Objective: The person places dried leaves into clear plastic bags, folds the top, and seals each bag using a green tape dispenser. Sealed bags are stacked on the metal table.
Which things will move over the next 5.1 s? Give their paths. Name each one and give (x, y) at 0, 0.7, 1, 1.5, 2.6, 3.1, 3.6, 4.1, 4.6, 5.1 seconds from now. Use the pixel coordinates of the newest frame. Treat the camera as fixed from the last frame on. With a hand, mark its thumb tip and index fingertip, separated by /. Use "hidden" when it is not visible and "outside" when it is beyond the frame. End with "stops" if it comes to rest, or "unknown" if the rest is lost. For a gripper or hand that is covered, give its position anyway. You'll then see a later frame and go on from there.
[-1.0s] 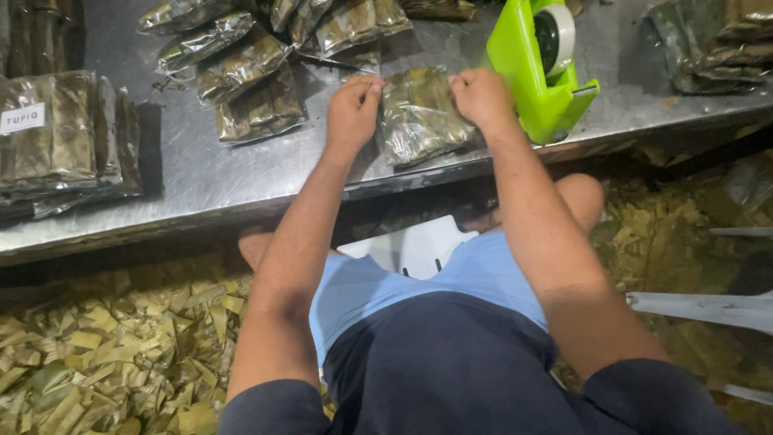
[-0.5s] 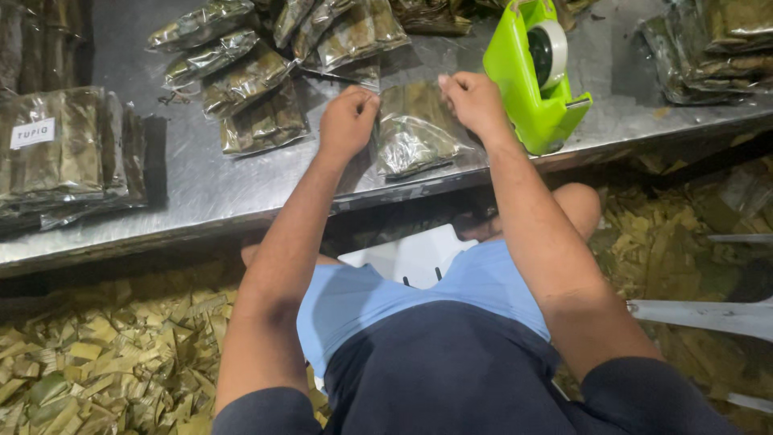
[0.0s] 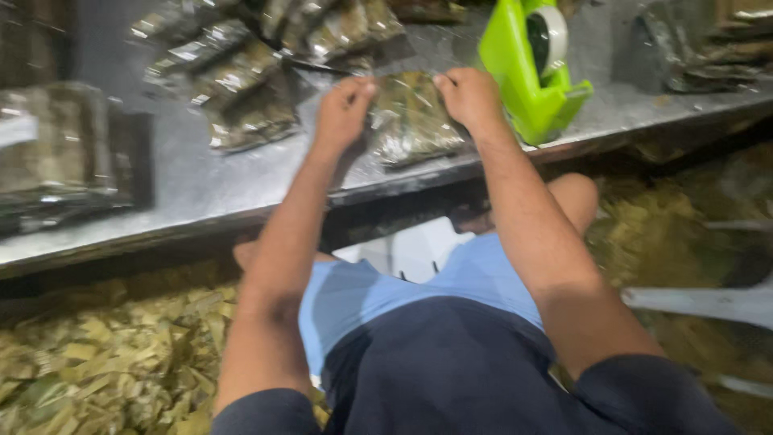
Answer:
clear plastic bag of leaf-wrapped rolls: (412, 120) (419, 121) (416, 117) (443, 125) (445, 110) (442, 113) (436, 111) (434, 119) (428, 129) (433, 130)
left hand: (372, 88)/(372, 88) (405, 116)/(381, 101) (382, 128)/(381, 113) (425, 189)/(414, 165) (428, 126)/(419, 116) (437, 129)/(425, 120) (419, 126)/(405, 118) (423, 131)/(410, 122) (416, 139)/(406, 130) (415, 139)/(407, 128)
right hand: (436, 77)/(444, 83) (448, 79)/(453, 87) (510, 148)/(465, 128) (457, 174)/(463, 142) (580, 82)/(580, 93) (478, 169)/(482, 172) (586, 56)/(577, 74) (528, 152)/(529, 159) (577, 95)/(578, 107) (564, 143)/(561, 152)

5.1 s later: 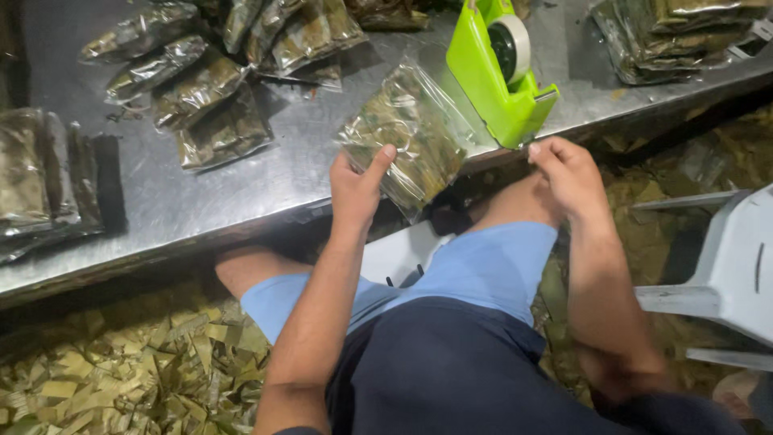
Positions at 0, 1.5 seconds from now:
clear plastic bag of leaf-wrapped rolls: (405, 137) (391, 163)
left hand: (387, 147)/(378, 136) (367, 162)/(367, 142)
right hand: (531, 142)/(529, 151) (479, 168)/(493, 170)

